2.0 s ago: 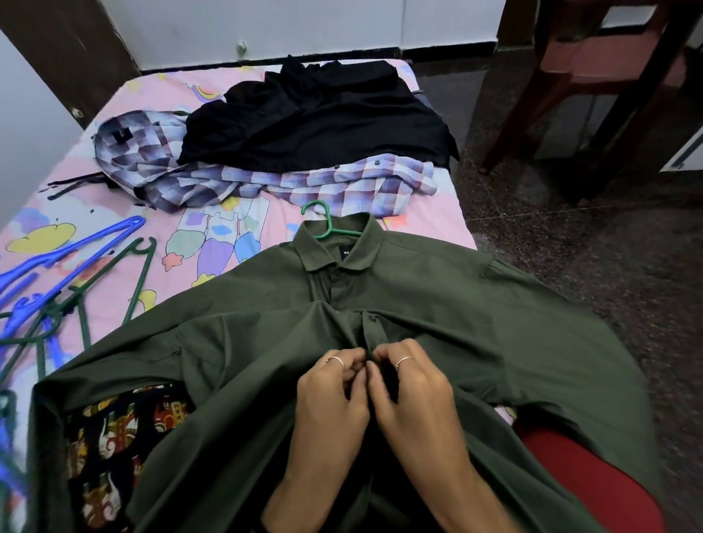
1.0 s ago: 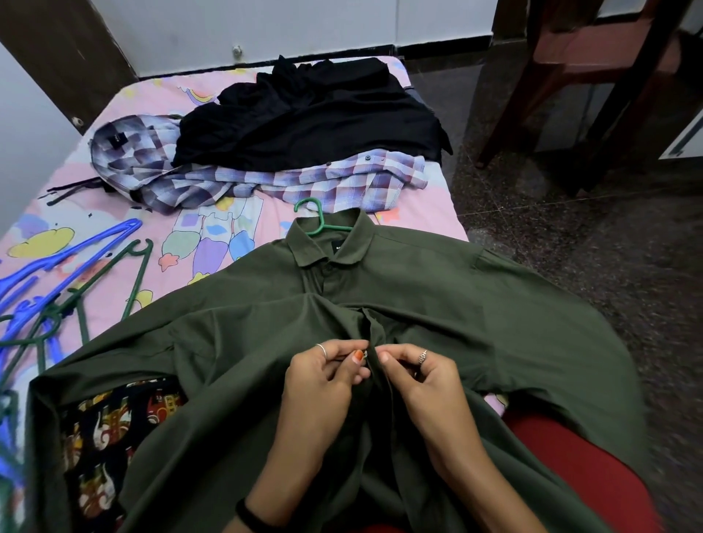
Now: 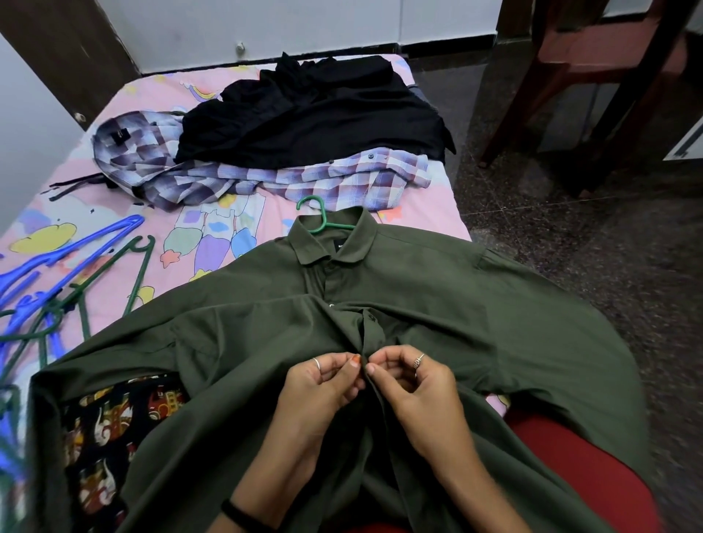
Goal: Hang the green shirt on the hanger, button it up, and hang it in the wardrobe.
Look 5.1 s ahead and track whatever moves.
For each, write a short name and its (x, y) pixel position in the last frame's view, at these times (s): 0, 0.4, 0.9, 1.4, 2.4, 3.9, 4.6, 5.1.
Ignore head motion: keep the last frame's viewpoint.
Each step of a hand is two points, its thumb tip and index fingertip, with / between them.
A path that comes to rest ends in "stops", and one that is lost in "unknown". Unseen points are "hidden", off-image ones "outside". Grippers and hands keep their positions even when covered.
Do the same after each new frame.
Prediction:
left hand: (359, 360)/(369, 363) (367, 354)/(374, 365) (363, 351)/(373, 370) (375, 354)/(372, 377) (380, 269)/(376, 291) (367, 363)/(361, 361) (363, 351)/(370, 342) (378, 343)/(391, 328)
right hand: (366, 366)/(367, 364) (363, 362)/(366, 366) (369, 362)/(372, 363) (375, 369)/(375, 366) (386, 370)/(401, 304) (411, 355)/(402, 358) (389, 351)/(391, 344) (385, 341)/(391, 340)

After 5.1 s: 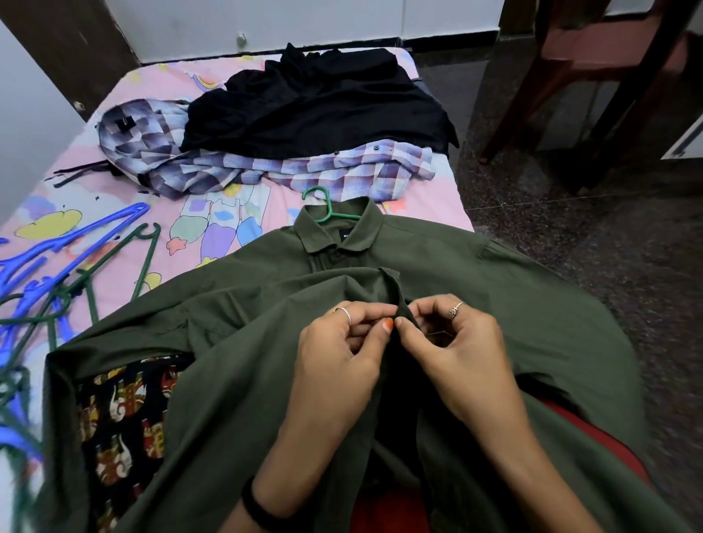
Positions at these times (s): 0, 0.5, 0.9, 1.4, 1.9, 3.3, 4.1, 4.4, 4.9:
left hand: (387, 324)/(401, 309) (391, 332)/(394, 323) (392, 333)/(398, 325) (397, 330)/(405, 324) (390, 335)/(396, 336) (400, 299)/(396, 319) (420, 284)/(408, 295) (410, 302)/(400, 300) (409, 357)/(397, 348)
right hand: (394, 321)/(400, 320) (395, 331)/(396, 331) (397, 335)/(394, 337) (407, 332)/(396, 332) (397, 337)/(396, 335) (403, 315)/(419, 311) (398, 360)/(428, 340) (420, 354)/(430, 347) (433, 350)/(435, 353)

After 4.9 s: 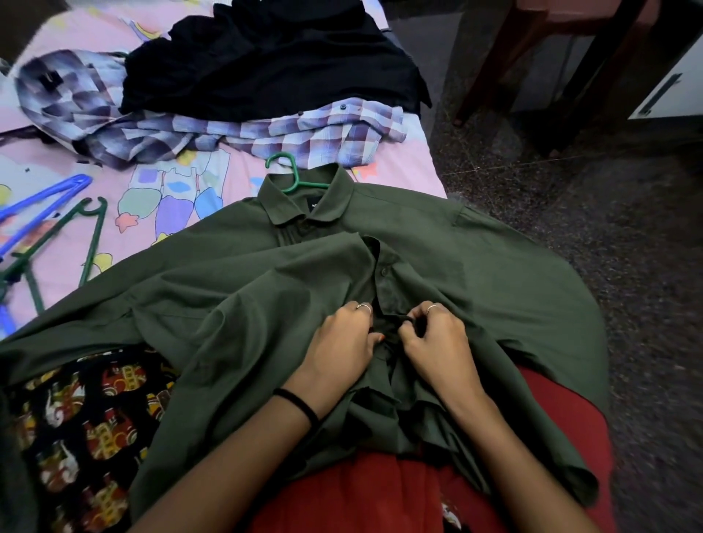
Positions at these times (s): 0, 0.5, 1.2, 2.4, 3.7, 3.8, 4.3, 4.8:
olive green button-up shirt: (332, 306) (338, 302) (340, 294) (340, 295) (341, 297) (342, 297) (326, 315) (312, 311)
left hand: (382, 328)/(370, 320) (381, 338)/(373, 332) (381, 321)/(391, 309) (381, 329)/(387, 331) (392, 313)/(391, 327) (397, 313)/(394, 327) (288, 240)/(285, 242) (155, 266)/(144, 274)
right hand: (406, 320)/(408, 322) (401, 330)/(402, 332) (386, 316)/(391, 315) (390, 325)/(388, 327) (389, 328)/(393, 326) (396, 327)/(399, 326) (363, 248)/(373, 260) (317, 189)/(319, 180)

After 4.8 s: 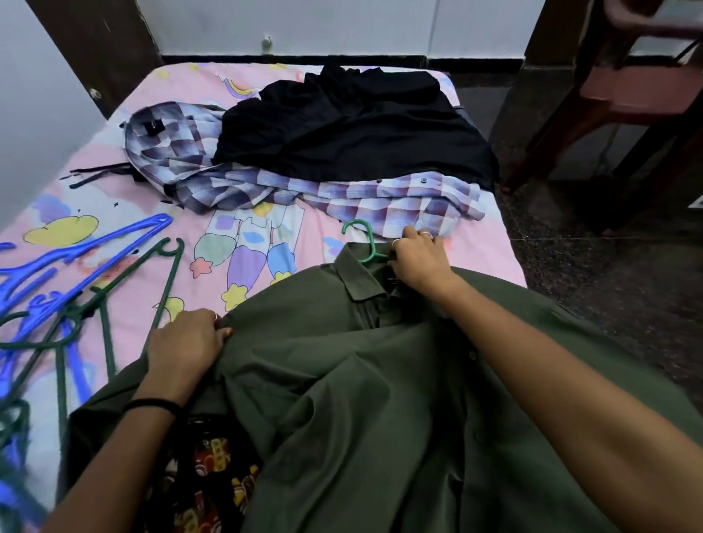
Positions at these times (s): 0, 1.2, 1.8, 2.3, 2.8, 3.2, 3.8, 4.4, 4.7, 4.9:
olive green button-up shirt: (379, 390) (590, 185) outside outside hidden hidden hidden hidden hidden hidden
left hand: (229, 323)/(215, 328) outside unknown

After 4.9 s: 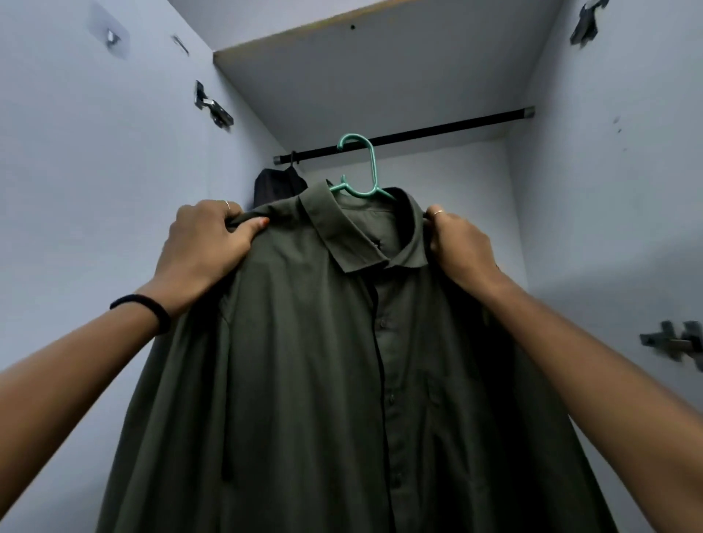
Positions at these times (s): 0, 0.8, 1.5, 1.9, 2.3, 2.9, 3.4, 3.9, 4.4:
olive green button-up shirt: (351, 379) (328, 300) (310, 282) (304, 267) (294, 271) (301, 305) (298, 294) (298, 294) hidden
green plastic hanger: (362, 192) (334, 198) (325, 190) (315, 165) (320, 175) (322, 181) (322, 181) hidden hidden
left hand: (266, 215)/(246, 239) (290, 203)/(280, 202) (297, 191)/(288, 187) (288, 171)/(284, 165) (288, 170)/(279, 161) (338, 247)/(334, 235) (392, 306)/(388, 285) (424, 327)/(411, 291) (687, 308)/(628, 225)
right hand: (436, 228)/(433, 222) (374, 248)/(376, 243) (362, 260)/(363, 260) (361, 273)/(363, 273) (360, 272)/(363, 274) (365, 302)/(368, 301) (410, 313)/(411, 297) (436, 340)/(438, 294) outside

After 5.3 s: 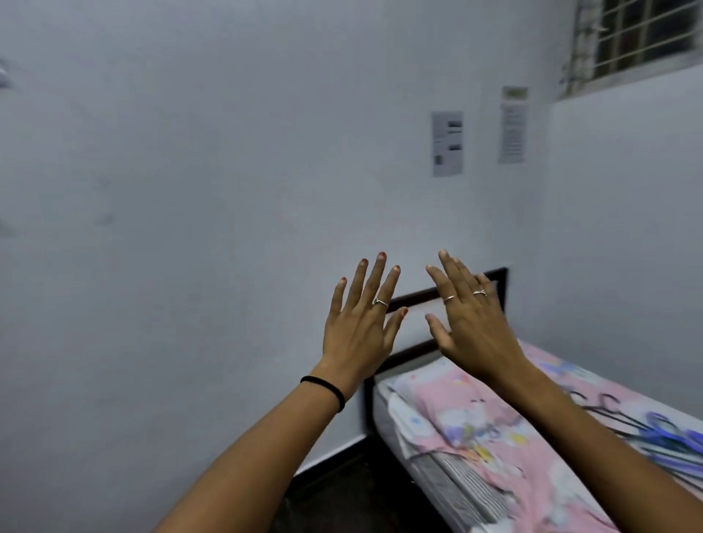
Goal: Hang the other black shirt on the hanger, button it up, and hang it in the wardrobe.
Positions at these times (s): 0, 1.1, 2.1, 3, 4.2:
left hand: (400, 311)/(391, 271) (585, 399)/(597, 374) outside outside outside
right hand: (432, 318)/(431, 269) outside outside outside outside

